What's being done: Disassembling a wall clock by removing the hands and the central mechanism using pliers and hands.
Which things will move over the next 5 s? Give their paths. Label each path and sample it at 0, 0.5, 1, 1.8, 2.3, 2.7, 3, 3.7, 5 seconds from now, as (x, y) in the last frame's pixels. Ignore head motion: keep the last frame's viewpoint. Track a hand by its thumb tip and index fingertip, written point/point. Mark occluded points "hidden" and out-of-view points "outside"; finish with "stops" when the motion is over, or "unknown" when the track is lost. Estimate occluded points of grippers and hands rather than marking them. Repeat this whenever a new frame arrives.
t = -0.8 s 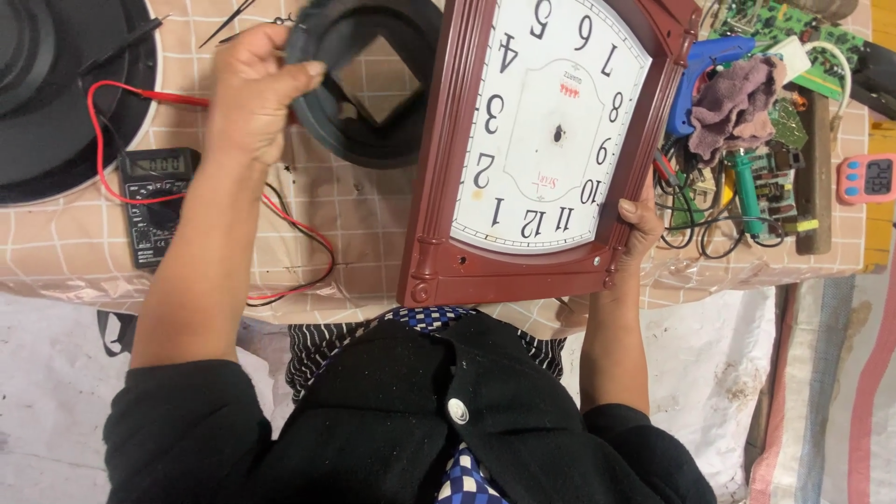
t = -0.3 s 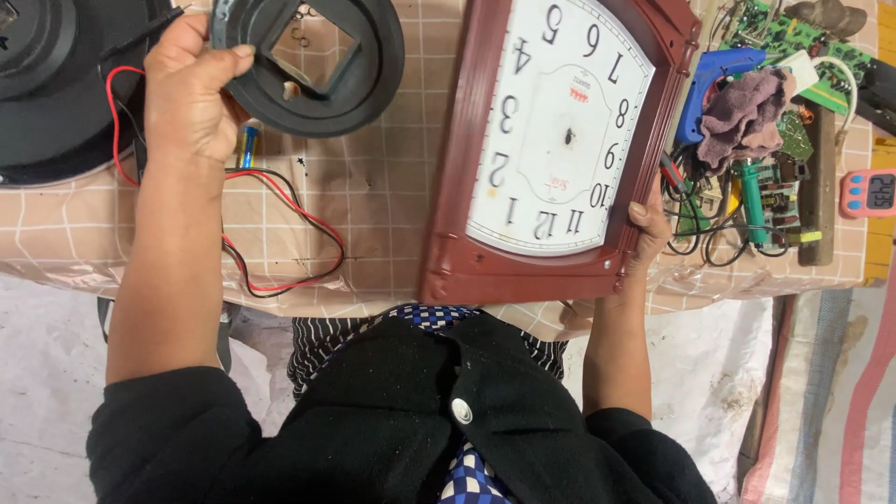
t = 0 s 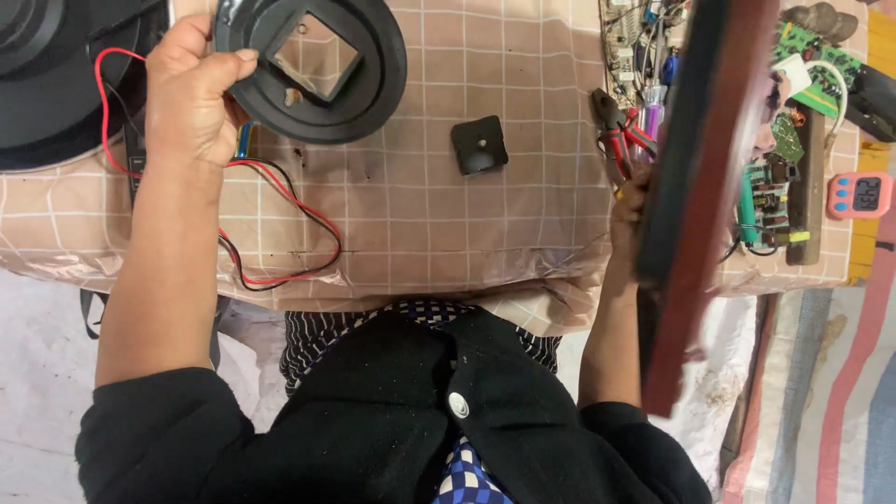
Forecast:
red-brown framed wall clock: (707, 168) (652, 78) (570, 98) (764, 86) (743, 81) (769, 90) (786, 104) (730, 105) (479, 105)
round black cover with square hole: (312, 59) (351, 82) (266, 47) (337, 150) (322, 155) (339, 168) stops
small black square clock mechanism: (479, 146) (479, 146) (479, 146) (479, 146) (479, 146) (479, 146) (484, 145) (331, 23) hidden
left hand: (253, 60)/(242, 24) (298, 77)/(295, 43) (197, 39)/outside (283, 99)/(292, 96) (269, 105)/(248, 74) (480, 199)/(458, 120) (484, 182)/(460, 134) (351, 59)/(302, 20) (289, 87)/(374, 65)
right hand: (667, 188)/(646, 161) (692, 190)/(717, 141) (639, 206)/(700, 159) (768, 238)/(844, 213) (763, 234)/(829, 210) (780, 250)/(861, 206) (792, 261)/(867, 227) (756, 255)/(843, 214) (564, 161)/(609, 97)

